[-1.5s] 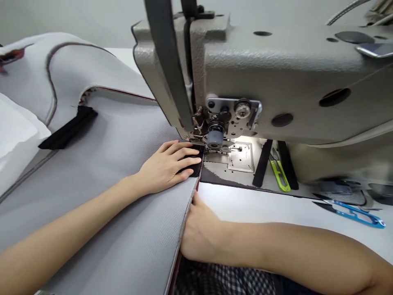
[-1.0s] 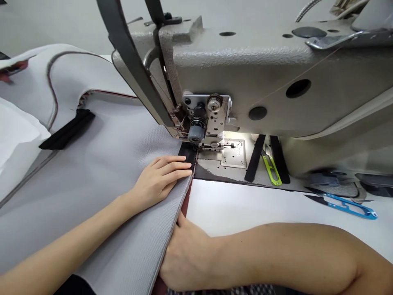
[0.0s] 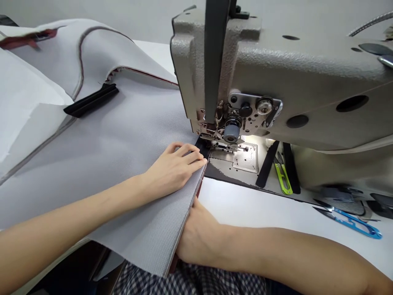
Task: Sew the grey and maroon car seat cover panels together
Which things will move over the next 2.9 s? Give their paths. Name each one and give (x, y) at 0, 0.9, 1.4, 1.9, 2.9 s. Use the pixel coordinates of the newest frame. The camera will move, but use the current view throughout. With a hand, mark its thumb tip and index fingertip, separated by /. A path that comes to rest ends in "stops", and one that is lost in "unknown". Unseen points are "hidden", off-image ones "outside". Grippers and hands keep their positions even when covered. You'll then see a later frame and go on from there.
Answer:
grey and maroon car seat cover: (114, 131) (111, 132) (111, 130) (109, 131) (102, 136)
left hand: (192, 164)/(206, 162) (194, 157)/(207, 156) (196, 155)/(207, 154) (208, 176)/(203, 161) (205, 172)/(203, 161)
right hand: (166, 234)/(163, 233) (169, 215)/(159, 208) (169, 212)/(163, 206) (156, 233)/(157, 221) (241, 151)/(236, 151)

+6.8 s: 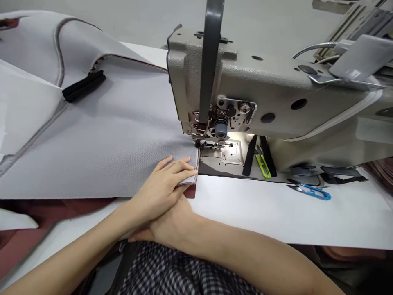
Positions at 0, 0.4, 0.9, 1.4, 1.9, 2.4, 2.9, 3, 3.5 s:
grey and maroon car seat cover: (101, 123) (106, 118) (106, 112) (105, 111) (89, 101) (92, 93) (87, 91) (85, 91) (85, 95)
left hand: (184, 181)/(198, 174) (189, 170)/(199, 168) (183, 170)/(194, 170) unknown

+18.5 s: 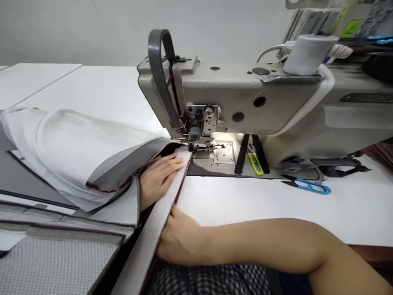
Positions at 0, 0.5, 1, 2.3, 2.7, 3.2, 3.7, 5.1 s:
grey and maroon car seat cover: (74, 197) (69, 199) (72, 209) (32, 235) (34, 272) (44, 258) (68, 218) (87, 179)
left hand: (173, 171)/(184, 165) (172, 171)/(187, 166) (179, 172)/(191, 167) (169, 217)/(185, 194) (170, 230)/(183, 211) (175, 227)/(185, 216) (171, 217)/(186, 207) (179, 171)/(190, 163)
right hand: (156, 244)/(155, 239) (151, 254)/(152, 236) (145, 290)/(141, 284) (158, 293)/(164, 289) outside outside outside (177, 225)/(181, 230)

